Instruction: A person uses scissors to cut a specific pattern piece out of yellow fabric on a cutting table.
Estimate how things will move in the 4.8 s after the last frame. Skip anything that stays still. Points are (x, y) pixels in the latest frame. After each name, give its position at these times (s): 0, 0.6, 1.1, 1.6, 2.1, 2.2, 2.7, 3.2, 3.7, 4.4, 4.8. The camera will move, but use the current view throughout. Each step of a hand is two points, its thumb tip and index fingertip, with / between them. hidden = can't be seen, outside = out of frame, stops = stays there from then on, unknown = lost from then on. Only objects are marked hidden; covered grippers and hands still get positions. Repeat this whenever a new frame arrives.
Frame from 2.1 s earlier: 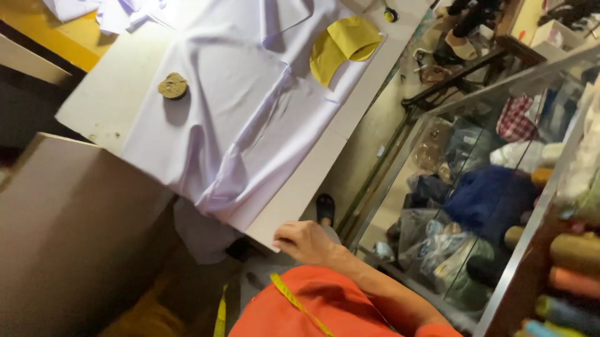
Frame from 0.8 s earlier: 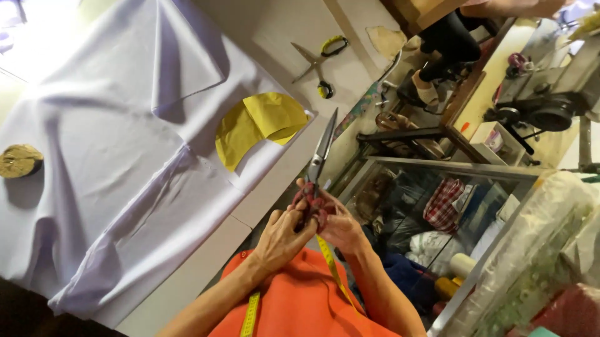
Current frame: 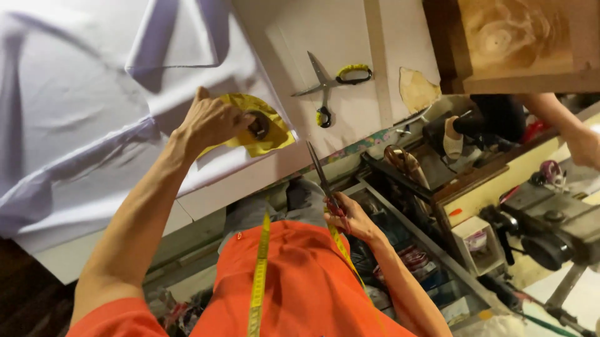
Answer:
large shears with red-wrapped handles: (324, 184) (326, 175) (310, 170) (305, 162) (303, 160) (304, 161) (303, 157) (303, 157) (311, 172) (303, 157) (304, 155)
left hand: (250, 120)/(235, 127) (283, 150)/(282, 142) (282, 146)/(281, 139) (281, 148)/(278, 138) (277, 142)/(276, 140) (278, 142)/(276, 139) (276, 143)/(277, 138) (278, 142)/(276, 140) (276, 143)/(275, 141) (279, 144)/(275, 141) (256, 135)/(252, 123)
right hand: (324, 215)/(327, 204) (325, 203)/(331, 196) (307, 199)/(315, 187) (304, 192)/(312, 186) (302, 192)/(310, 187) (302, 192)/(312, 186) (300, 186)/(309, 183) (301, 187)/(312, 182) (318, 207)/(324, 202) (303, 188)/(311, 181) (303, 185)/(309, 176)

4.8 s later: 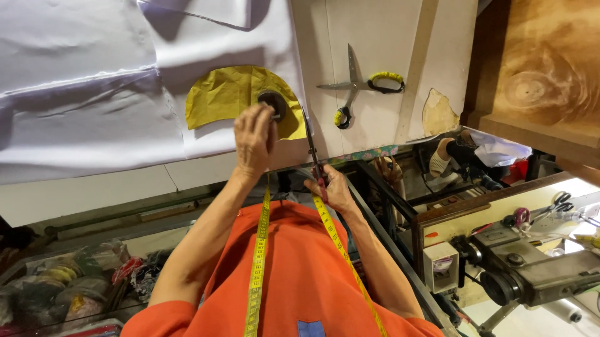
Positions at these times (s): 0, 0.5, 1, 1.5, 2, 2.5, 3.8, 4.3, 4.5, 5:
large shears with red-wrapped handles: (313, 153) (314, 148) (313, 141) (313, 134) (314, 125) (313, 117) (306, 97) (302, 85) (302, 82) (294, 70)
left hand: (274, 122)/(273, 110) (274, 113)/(253, 84) (274, 114)/(253, 83) (272, 112)/(252, 82) (271, 111)/(254, 82) (273, 99)/(262, 77) (266, 98)/(250, 80) (241, 100)/(222, 82) stops
right hand: (304, 184)/(312, 175) (305, 179)/(315, 172) (306, 174)/(314, 166) (306, 166)/(314, 156) (312, 159)/(320, 147) (315, 152)/(321, 138) (324, 130)/(323, 117) (326, 116)/(322, 101) (324, 110)/(322, 95) (321, 97)/(317, 78)

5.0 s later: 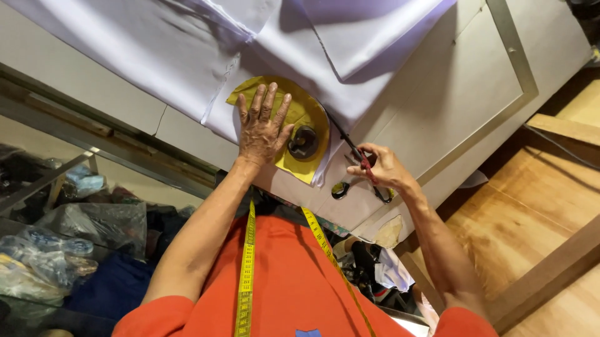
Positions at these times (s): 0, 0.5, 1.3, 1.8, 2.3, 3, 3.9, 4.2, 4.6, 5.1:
large shears with red-wrapped handles: (345, 137) (346, 125) (334, 108) (329, 98) (322, 89) (321, 72) (315, 62) (307, 62) (306, 64) (315, 68)
left hand: (294, 121)/(291, 94) (294, 121)/(291, 92) (289, 122)/(278, 85) (288, 125)/(269, 83) (289, 121)/(261, 84) (289, 119)/(261, 86) (295, 118)/(260, 90) (295, 121)/(258, 89) (291, 119)/(256, 87) (238, 75)/(230, 38)
right hand: (349, 172)/(354, 156) (355, 160)/(356, 142) (347, 143)/(348, 126) (346, 132)/(343, 113) (341, 122)/(339, 101) (350, 99)/(340, 78) (351, 83)/(336, 59) (341, 87)/(327, 59) (335, 91)/(326, 65) (342, 96)/(334, 71)

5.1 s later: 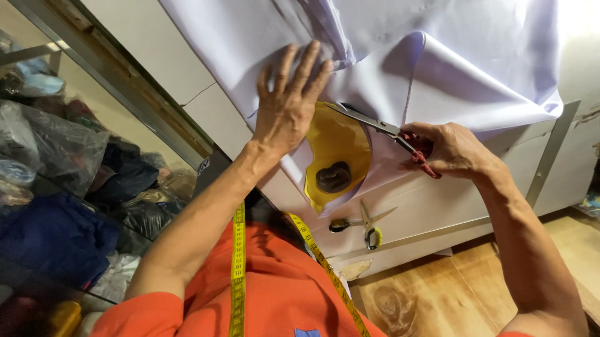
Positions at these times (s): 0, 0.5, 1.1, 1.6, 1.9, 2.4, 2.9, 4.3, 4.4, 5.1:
large shears with red-wrapped handles: (386, 128) (387, 124) (378, 117) (373, 108) (375, 112) (372, 110) (373, 107) (355, 95) (350, 94) (337, 88)
left hand: (305, 92)/(324, 60) (310, 136)/(320, 122) (307, 143)/(321, 128) (309, 146)/(320, 129) (305, 145)/(320, 129) (305, 143)/(322, 124) (306, 142)/(322, 124) (302, 139)/(321, 121) stops
right hand: (402, 173)/(402, 140) (404, 167)/(399, 133) (397, 158)/(395, 127) (401, 150)/(400, 118) (404, 149)/(395, 114) (398, 152)/(397, 116) (398, 146)/(400, 119) (389, 126)/(383, 99) (384, 124)/(380, 96) (374, 111)/(367, 82)

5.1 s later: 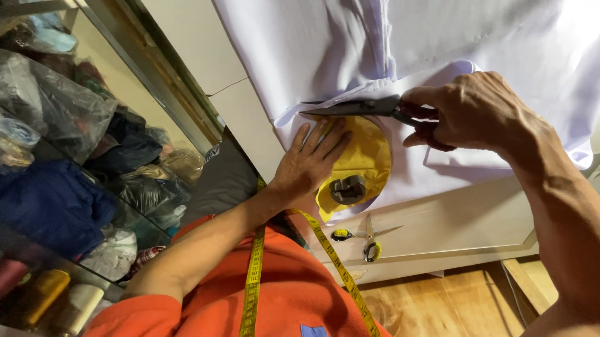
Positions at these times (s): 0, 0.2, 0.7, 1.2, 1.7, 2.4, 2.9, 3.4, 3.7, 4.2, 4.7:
large shears with red-wrapped handles: (374, 107) (376, 105) (372, 108) (407, 109) (389, 252) (323, 260) (289, 243) (300, 234) (306, 234) (309, 232) (312, 231)
left hand: (326, 149)/(350, 133) (326, 150)/(350, 134) (326, 151)/(351, 136) (335, 162)/(352, 141) (339, 187)/(357, 169) (329, 227)/(340, 228) (330, 229)/(338, 231) (330, 230)/(333, 231) (345, 235)/(357, 229) (361, 209)/(376, 208) (358, 210)/(378, 209)
right hand: (409, 137)/(407, 106) (412, 135)/(412, 112) (402, 135)/(400, 116) (426, 159)/(455, 154) (358, 277)/(370, 266) (300, 286)/(304, 272) (258, 270)/(263, 261) (269, 248)/(277, 241) (276, 246)/(284, 240) (279, 239)/(286, 240) (284, 241)/(288, 238)

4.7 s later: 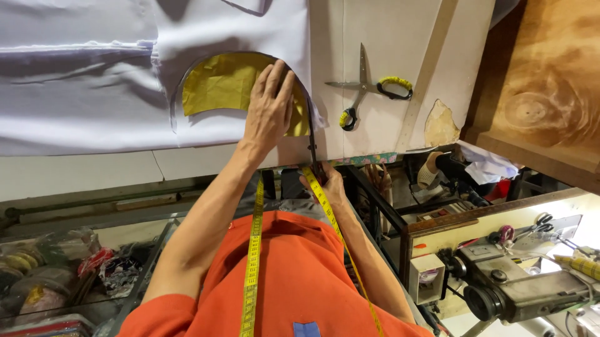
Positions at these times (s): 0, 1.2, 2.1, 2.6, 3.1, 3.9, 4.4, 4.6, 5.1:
large shears with red-wrapped handles: (312, 147) (315, 133) (318, 122) (317, 113) (310, 104) (310, 99) (306, 96) (307, 95) (301, 87)
left hand: (288, 95)/(289, 74) (280, 93)/(275, 70) (276, 94)/(265, 67) (275, 91)/(264, 70) (263, 80)/(255, 58) (244, 77)/(249, 64) (243, 79)/(249, 58) stops
right hand: (300, 178)/(310, 172) (306, 166)/(314, 155) (316, 158)/(319, 145) (322, 148)/(324, 137) (315, 138)/(323, 129) (316, 134)/(324, 126) (311, 132)/(320, 121) (313, 131)/(322, 123) (308, 123)/(324, 114)

